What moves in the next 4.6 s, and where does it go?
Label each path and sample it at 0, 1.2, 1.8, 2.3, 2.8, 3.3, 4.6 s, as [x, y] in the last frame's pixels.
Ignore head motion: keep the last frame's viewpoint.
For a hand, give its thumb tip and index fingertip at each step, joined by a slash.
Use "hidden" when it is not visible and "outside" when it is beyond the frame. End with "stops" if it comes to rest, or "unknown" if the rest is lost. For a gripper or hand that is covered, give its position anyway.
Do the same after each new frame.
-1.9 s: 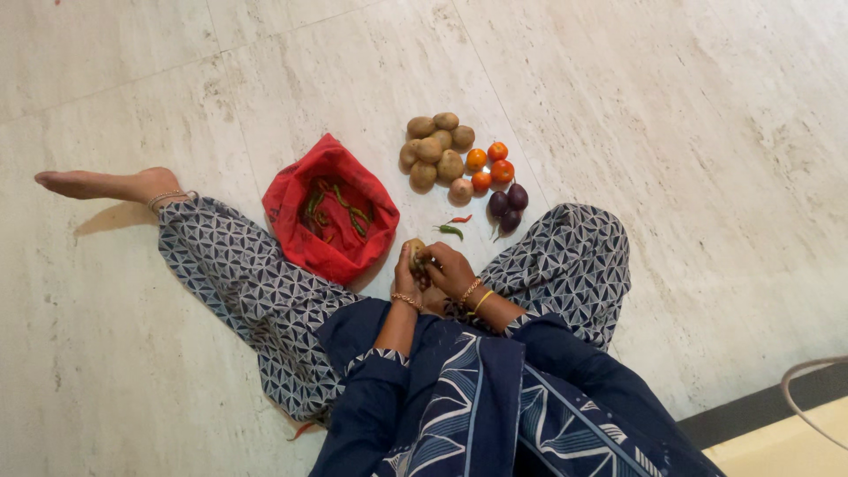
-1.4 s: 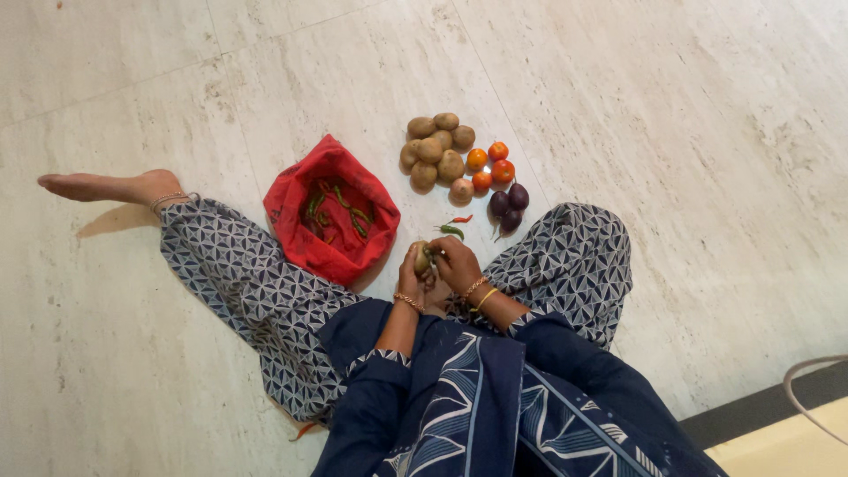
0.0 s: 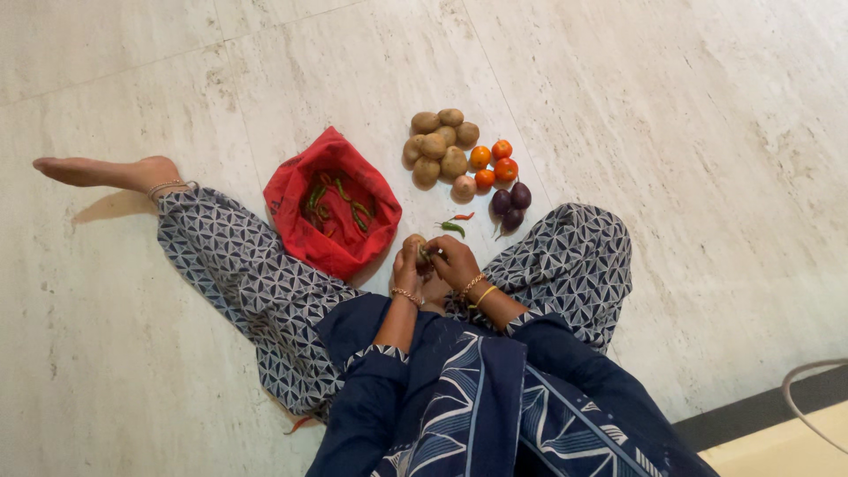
brown potato: [416, 246] [411, 251] [417, 251] [425, 255] [433, 258] [432, 256] [415, 252]
bunch of green chilies: [425, 256] [423, 261] [423, 260] [434, 251] [443, 245] [444, 245] [425, 266]
left hand: [411, 240]/[418, 244] [408, 241]/[418, 245] [406, 243]/[422, 246] [412, 243]/[429, 247] [428, 247]/[435, 244] [422, 243]/[436, 247] [403, 244]/[421, 247]

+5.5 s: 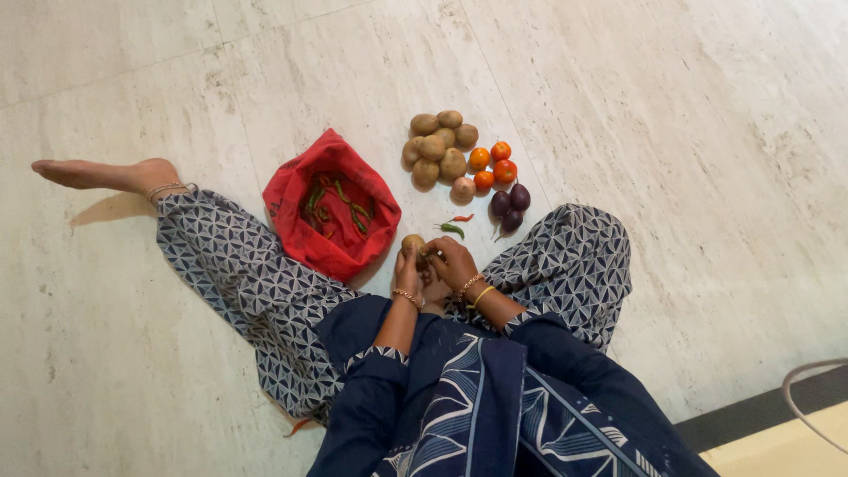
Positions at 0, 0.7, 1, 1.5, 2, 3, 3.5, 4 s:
brown potato: [413, 246] [418, 246] [417, 245] [432, 250] [426, 247] [425, 246] [434, 252] [443, 257]
bunch of green chilies: [424, 258] [437, 247] [437, 247] [446, 237] [444, 239] hidden hidden hidden
left hand: [410, 243]/[416, 243] [413, 243]/[417, 235] [412, 242]/[417, 235] [423, 245]/[434, 249] [416, 243]/[429, 240] [408, 242]/[433, 244] [419, 243]/[443, 242] [445, 266]/[446, 244]
right hand: [431, 257]/[427, 248] [438, 250]/[436, 238] [437, 251]/[435, 238] [449, 241]/[444, 232] [442, 244]/[440, 235] [430, 260]/[423, 250] [430, 250]/[423, 239] [448, 228]/[434, 236]

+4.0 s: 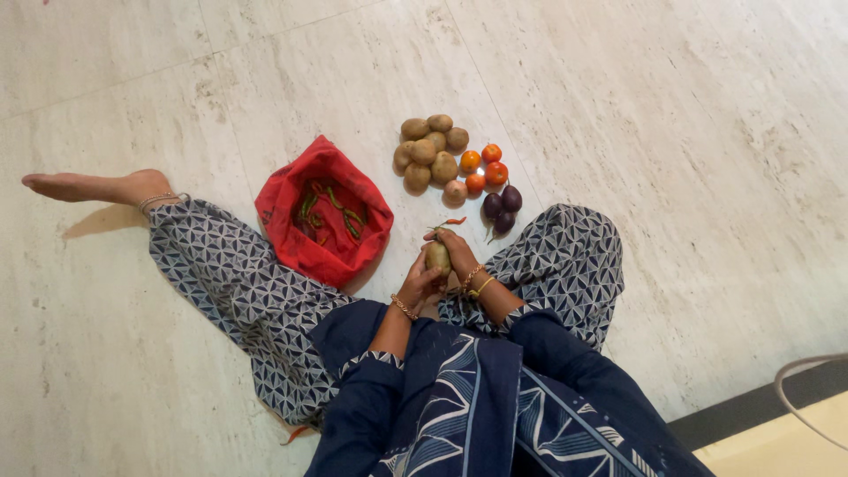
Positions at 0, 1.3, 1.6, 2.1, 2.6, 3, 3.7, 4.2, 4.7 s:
brown potato: [437, 258] [417, 249] [414, 250] [423, 256] [422, 252] [424, 251] [407, 249] [419, 244] [424, 242]
left hand: [440, 267]/[440, 245] [421, 251]/[421, 246] [417, 252]/[408, 240] [417, 247]/[425, 252] [414, 245]/[422, 247] [422, 253]/[419, 245] [413, 255]/[402, 244] [428, 259]/[409, 231] [425, 262]/[415, 228]
right hand: [442, 229]/[428, 237] [436, 247]/[437, 239] [430, 248]/[426, 240] [431, 247]/[427, 242] [431, 248]/[429, 243] [435, 238]/[429, 235] [431, 253]/[426, 247] [435, 247]/[434, 244] [428, 249]/[432, 233]

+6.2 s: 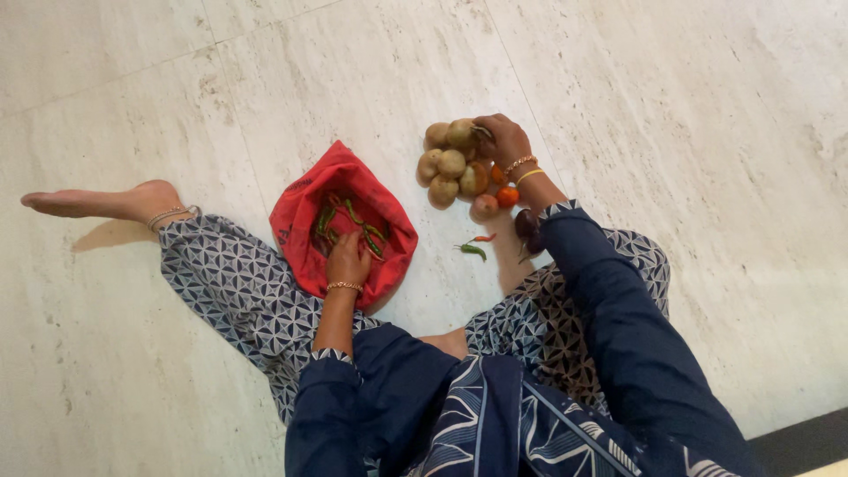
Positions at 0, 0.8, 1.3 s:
brown potato: [461, 133] [475, 144] [475, 144]
bunch of green chilies: [482, 135] [523, 189] [488, 266]
small handful of green chilies: hidden [344, 233] [428, 276]
left hand: [367, 247]/[360, 230] [373, 237]/[373, 228] [433, 274]/[431, 268]
right hand: [480, 139]/[475, 123] [526, 187]/[521, 178] [489, 266]/[486, 253]

